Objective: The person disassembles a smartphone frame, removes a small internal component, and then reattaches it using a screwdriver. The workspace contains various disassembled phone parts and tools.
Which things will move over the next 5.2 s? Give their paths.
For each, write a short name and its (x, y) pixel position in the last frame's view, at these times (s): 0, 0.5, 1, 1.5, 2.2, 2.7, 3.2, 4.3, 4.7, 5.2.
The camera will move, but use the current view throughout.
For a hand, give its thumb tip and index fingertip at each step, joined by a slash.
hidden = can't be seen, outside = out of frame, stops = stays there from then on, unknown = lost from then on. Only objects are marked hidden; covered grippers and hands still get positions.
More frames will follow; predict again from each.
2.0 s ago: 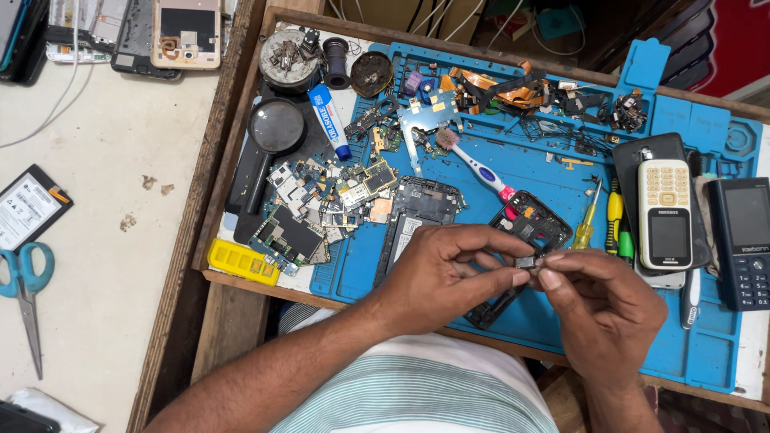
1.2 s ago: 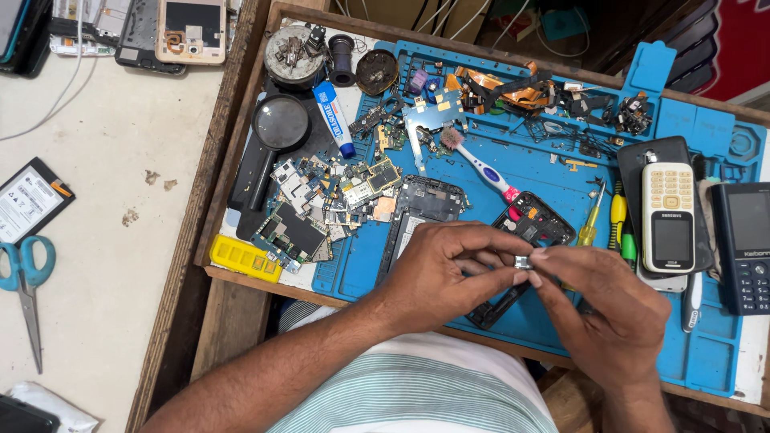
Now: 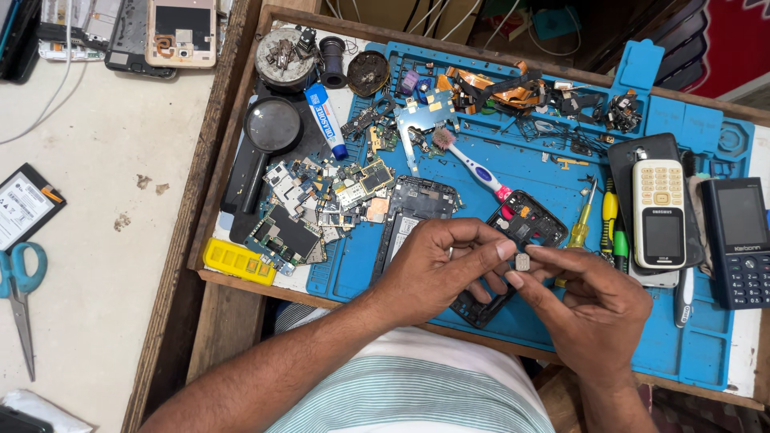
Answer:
small square metal phone component: (522, 261) (522, 264) (532, 254) (528, 255) (661, 104) hidden hidden hidden hidden hidden
black hollow smartphone frame: (513, 244) (513, 244) (513, 244) (513, 244) (513, 244) (518, 244) (498, 210) (500, 199) (498, 204) (494, 202)
left hand: (502, 250)/(514, 255) (506, 254)/(515, 261) (508, 262)/(517, 259) (512, 261)/(514, 250) (491, 264)/(501, 214) (484, 234)/(489, 186) (470, 209)/(461, 159) (461, 196)/(493, 181) stops
right hand: (519, 280)/(538, 247) (518, 280)/(538, 250) (537, 266)/(534, 244) (550, 261)/(526, 251) (675, 119)/(683, 94) (670, 105)/(670, 89) (514, 267)/(537, 224) (521, 259)/(551, 208) stops

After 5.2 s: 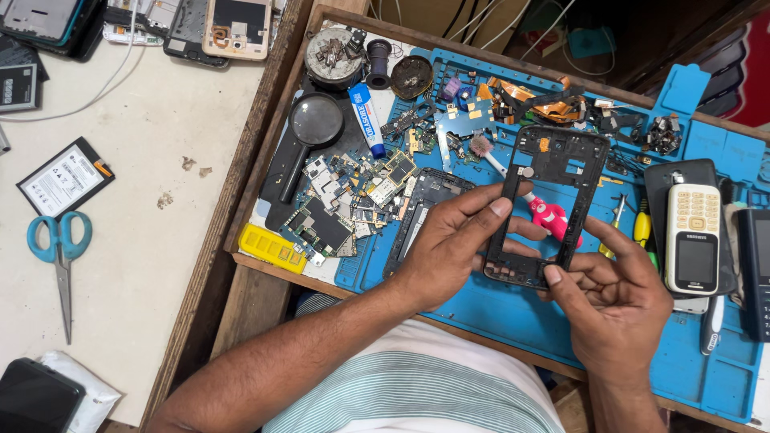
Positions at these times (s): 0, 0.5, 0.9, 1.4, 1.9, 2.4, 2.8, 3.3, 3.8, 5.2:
black hollow smartphone frame: (545, 208) (550, 203) (556, 210) (541, 190) (539, 185) (543, 181) (543, 188) (545, 183) (542, 187) (547, 165)
left hand: (500, 203)/(531, 190) (501, 204)/(531, 185) (512, 211)/(542, 187) (507, 204)/(521, 169) (506, 203)/(515, 156) (501, 184)/(521, 154) (502, 187)/(523, 161) (501, 186)/(518, 161) (502, 189)/(516, 162) (494, 172)/(498, 131)
right hand: (553, 270)/(588, 221) (572, 266)/(586, 221) (553, 273)/(580, 220) (569, 266)/(577, 242) (544, 275)/(550, 258) (558, 276)/(574, 254) (559, 276)/(576, 240) (561, 277)/(551, 273) (561, 278)/(563, 253) (540, 285)/(552, 257)

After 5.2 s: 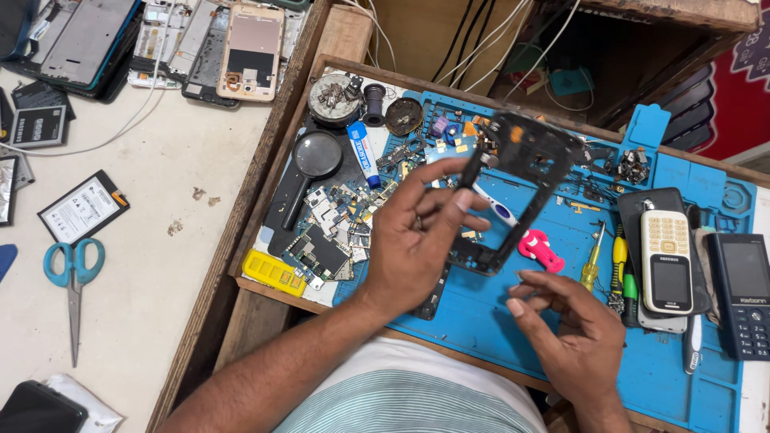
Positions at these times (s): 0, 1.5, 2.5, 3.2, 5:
black hollow smartphone frame: (511, 195) (460, 160) (513, 270) stops
left hand: (464, 201)/(467, 166) (431, 172)/(426, 129) (469, 246)/(466, 219) (487, 246)/(476, 216) (378, 105)/(362, 113)
right hand: (518, 307)/(527, 279) (563, 287)/(569, 278) (595, 277)/(600, 265) (580, 278)/(584, 269) (534, 290)/(545, 288)

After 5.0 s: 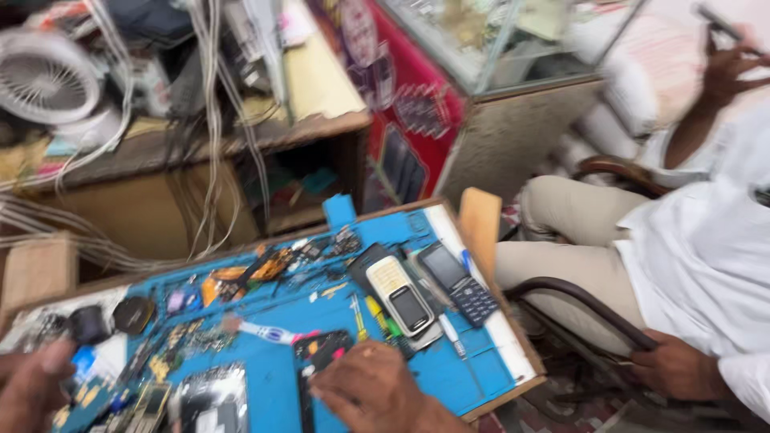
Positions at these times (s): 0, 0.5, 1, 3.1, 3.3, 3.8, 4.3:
wooden work tray with blue mat: (283, 355) (283, 355) (283, 355) (251, 377) (288, 358) (271, 362) (225, 383)
right hand: (321, 391)/(326, 384) (354, 356)/(352, 354) (345, 338)/(353, 324) unknown

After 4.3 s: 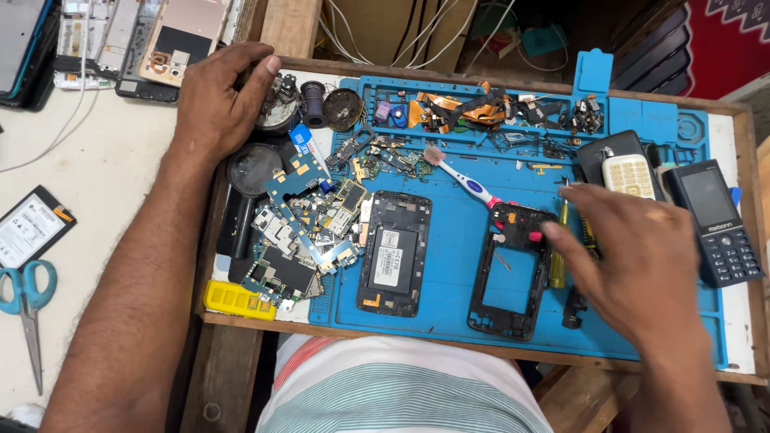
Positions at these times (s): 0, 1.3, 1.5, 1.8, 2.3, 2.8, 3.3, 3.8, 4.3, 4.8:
black hollow smartphone frame: (513, 272) (464, 267) (464, 268) (464, 268) (474, 269) (468, 281) (462, 254) (450, 235) (471, 261) (476, 279)
thin metal pin tool: (503, 260) (503, 260) (503, 260) (503, 260) (503, 260) (503, 260) (497, 262) (492, 264) (524, 263) (510, 266)
left hand: (274, 60)/(267, 49) (267, 69)/(262, 58) (275, 76)/(267, 60) (423, 207)/(411, 178) (451, 224)/(443, 211) (450, 219)/(445, 215) (446, 212)/(451, 188) (431, 208)/(449, 171) (436, 249)/(463, 189) (453, 264)/(472, 222)
right hand: (567, 234)/(580, 208) (483, 263)/(492, 241) (484, 275)/(492, 258) (519, 290)/(525, 274) (519, 288)/(524, 275) (516, 291)/(525, 274) (509, 279)/(517, 272) (500, 275)/(506, 268) (530, 275)/(542, 254) (529, 275)/(537, 257)

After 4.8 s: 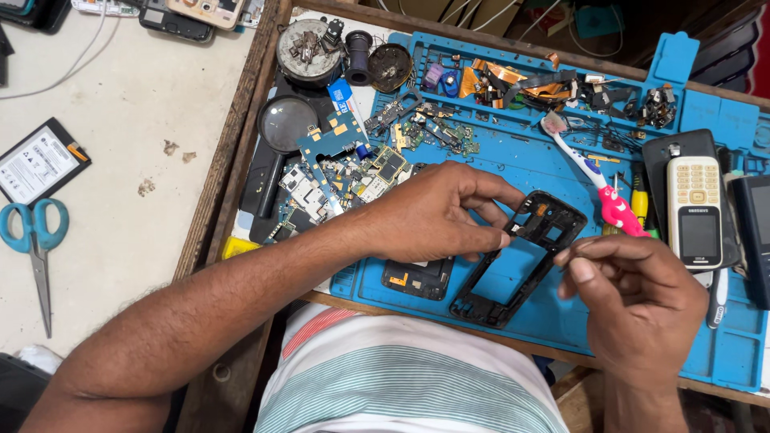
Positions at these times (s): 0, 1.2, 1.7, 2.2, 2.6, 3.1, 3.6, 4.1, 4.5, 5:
black hollow smartphone frame: (519, 260) (520, 266) (519, 269) (522, 269) (526, 268) (552, 257) (561, 235) (578, 254) (564, 258) (565, 248)
thin metal pin tool: (558, 250) (534, 243) (545, 233) (549, 243) (543, 246) (565, 230) (557, 232) (569, 238) (567, 242) (566, 233)
left hand: (501, 241)/(523, 200) (509, 251)/(537, 215) (507, 252)/(542, 214) (509, 249)/(545, 216) (508, 247)/(542, 213) (516, 242)/(544, 203) (517, 228)/(545, 187) (523, 240)/(552, 197) (524, 249)/(549, 211) (525, 246)/(549, 204)
right hand: (580, 262)/(592, 244) (547, 259)/(554, 260) (562, 232)/(578, 218) (563, 245)/(585, 238) (566, 249)/(586, 250) (588, 241)/(611, 232) (561, 251)/(578, 248) (580, 254)/(603, 261) (588, 248)/(612, 248) (593, 242)/(612, 239)

